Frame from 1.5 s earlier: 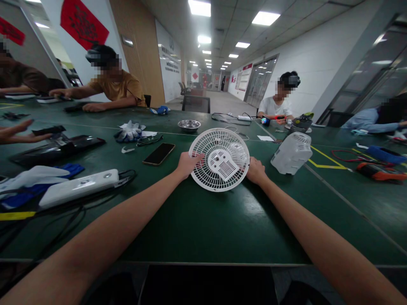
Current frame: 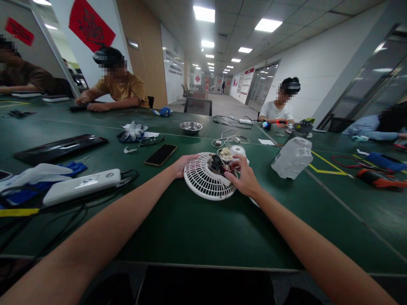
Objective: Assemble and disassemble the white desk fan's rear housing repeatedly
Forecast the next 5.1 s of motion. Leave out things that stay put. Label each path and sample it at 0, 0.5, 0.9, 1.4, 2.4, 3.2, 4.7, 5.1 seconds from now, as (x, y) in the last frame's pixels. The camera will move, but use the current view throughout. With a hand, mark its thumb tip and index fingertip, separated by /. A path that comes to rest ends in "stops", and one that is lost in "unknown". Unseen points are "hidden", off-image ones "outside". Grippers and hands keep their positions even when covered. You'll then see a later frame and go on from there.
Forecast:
white fan grille with motor: (211, 175) (211, 176) (212, 176) (213, 180) (211, 186) (213, 180) (221, 179) (223, 177)
small white vented motor cover: (238, 154) (239, 155) (236, 149) (223, 161) (223, 165) (223, 165) (225, 162) (229, 162)
left hand: (200, 155)/(204, 157) (201, 157)/(204, 158) (202, 156)/(202, 157) (210, 159)/(214, 157) (216, 179)/(217, 162) (216, 179)/(218, 160) (220, 180)/(220, 146) (223, 175)/(221, 148)
right hand: (226, 172)/(233, 156) (239, 164)/(247, 152) (247, 153)/(245, 147) (227, 173)/(232, 148) (225, 179)/(233, 151) (226, 178)/(233, 150) (231, 179)/(230, 151) (230, 177)/(237, 148)

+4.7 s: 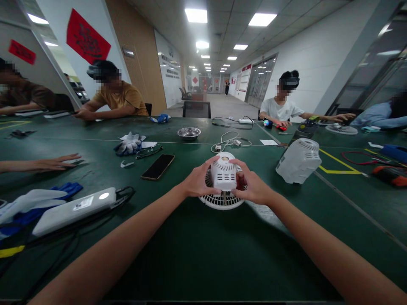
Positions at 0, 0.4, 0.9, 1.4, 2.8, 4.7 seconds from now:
white fan grille with motor: (221, 193) (223, 191) (220, 182) (221, 174) (216, 172) (218, 171)
small white vented motor cover: (225, 173) (229, 172) (232, 167) (232, 178) (263, 168) (316, 142)
left hand: (221, 194)/(218, 156) (224, 188)/(219, 157) (199, 161)/(202, 163) (206, 162)/(206, 165) (202, 164)/(201, 166) (203, 164)/(202, 166)
right hand: (232, 192)/(229, 162) (231, 189)/(236, 157) (233, 184)/(243, 156) (239, 174)/(230, 177) (284, 169)/(311, 160) (302, 156)/(330, 146)

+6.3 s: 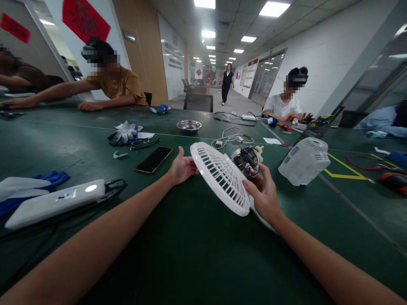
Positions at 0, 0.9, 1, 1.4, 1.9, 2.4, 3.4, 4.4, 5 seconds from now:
white fan grille with motor: (221, 177) (213, 188) (213, 189) (214, 189) (215, 190) (215, 195) (216, 197) (219, 187) (219, 187)
small white vented motor cover: hidden (244, 160) (247, 159) (245, 158) (228, 171) (231, 172) (233, 175) stops
black smartphone: (153, 159) (153, 159) (153, 159) (153, 159) (153, 159) (153, 159) (153, 159) (155, 158) (170, 156)
left hand: (181, 144)/(199, 157) (203, 163)/(208, 167) (203, 163)/(208, 167) (204, 163)/(208, 166) (205, 159)/(207, 159) (223, 187)/(227, 167) (223, 188)/(226, 164) (178, 157)/(163, 138) (177, 161)/(171, 143)
right hand: (243, 179)/(250, 163) (244, 171)/(255, 156) (250, 165)/(260, 157) (263, 162)/(254, 155) (236, 184)/(240, 163) (233, 191)/(241, 158) (232, 197)/(241, 157) (242, 195)/(238, 164) (241, 196)/(238, 163)

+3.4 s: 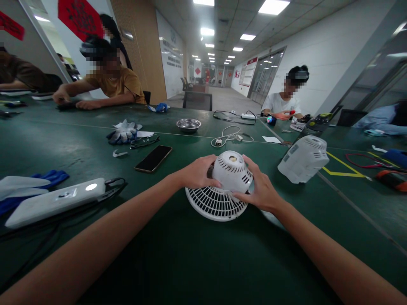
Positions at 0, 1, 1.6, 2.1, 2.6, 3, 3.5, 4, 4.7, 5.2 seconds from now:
white fan grille with motor: (216, 195) (219, 185) (219, 185) (219, 185) (219, 185) (222, 188) (220, 187) (223, 185) (232, 170) (225, 166)
small white vented motor cover: (233, 173) (232, 173) (232, 172) (232, 172) (232, 172) (233, 170) (234, 168) (236, 164) (245, 171) (272, 161)
black smartphone: (153, 158) (155, 156) (170, 154) (171, 154) (159, 150) (155, 154) stops
left hand: (223, 186)/(226, 162) (178, 156)/(163, 136) (177, 159)/(171, 142) (177, 159)/(171, 143) (173, 151)/(163, 135) (229, 179)/(229, 153) (229, 181)/(227, 155) (226, 173)/(222, 154) (216, 160)/(214, 161) (211, 160)/(208, 160)
right hand: (232, 194)/(240, 155) (242, 193)/(238, 161) (241, 193)/(238, 161) (241, 193)/(239, 161) (242, 191)/(239, 160) (239, 187)/(243, 156) (241, 187)/(245, 152) (234, 183)/(247, 150) (250, 167)/(236, 170) (269, 169)/(278, 155)

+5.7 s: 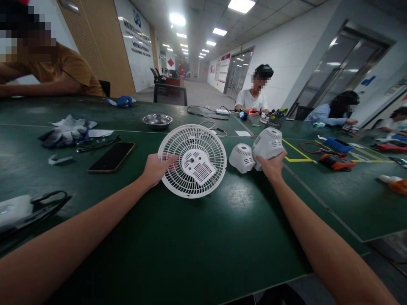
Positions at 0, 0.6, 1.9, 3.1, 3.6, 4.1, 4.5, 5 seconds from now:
white fan grille with motor: (192, 161) (193, 161) (196, 161) (198, 174) (193, 177) stops
small white vented motor cover: (242, 158) hidden (242, 140) hidden (221, 153) (225, 152) (226, 152) (207, 158)
large white plastic housing: (268, 147) (249, 143) (265, 148) stops
left hand: (178, 157)/(176, 157) (178, 157)/(176, 158) (179, 156)/(176, 157) (161, 141)/(174, 161) (179, 156)/(179, 161) stops
right hand: (258, 156)/(279, 147) (243, 152)/(260, 143) (239, 155)/(254, 142) (217, 171)/(223, 156) (221, 166)/(224, 153) (226, 160)/(236, 148) (237, 152)/(231, 155) (210, 176)/(221, 148)

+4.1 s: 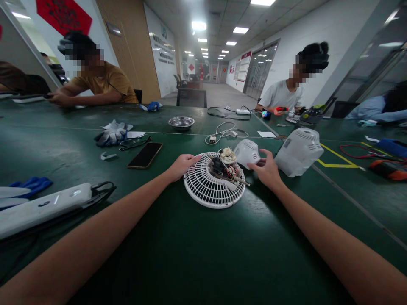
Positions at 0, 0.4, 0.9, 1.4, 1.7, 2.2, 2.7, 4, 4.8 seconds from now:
white fan grille with motor: (214, 179) (215, 179) (213, 180) (215, 183) (213, 192) (213, 190) (218, 187) (218, 179) (219, 179)
small white vented motor cover: (247, 153) (248, 154) (228, 159) (227, 163) (228, 167) (226, 167) (226, 167) (232, 163) (233, 161)
left hand: (203, 156)/(200, 162) (202, 156)/(200, 162) (201, 156)/(201, 162) (216, 174)/(219, 154) (217, 179)/(216, 164) (218, 182)/(217, 164) (217, 192)/(222, 143) (196, 160)/(197, 155) (198, 163)/(199, 159)
right hand: (248, 162)/(259, 150) (262, 154)/(254, 157) (233, 178)/(245, 149) (233, 179)/(239, 151) (234, 181)/(237, 151) (230, 182)/(236, 150) (233, 189)/(235, 155) (247, 176)/(246, 150) (236, 182)/(244, 151)

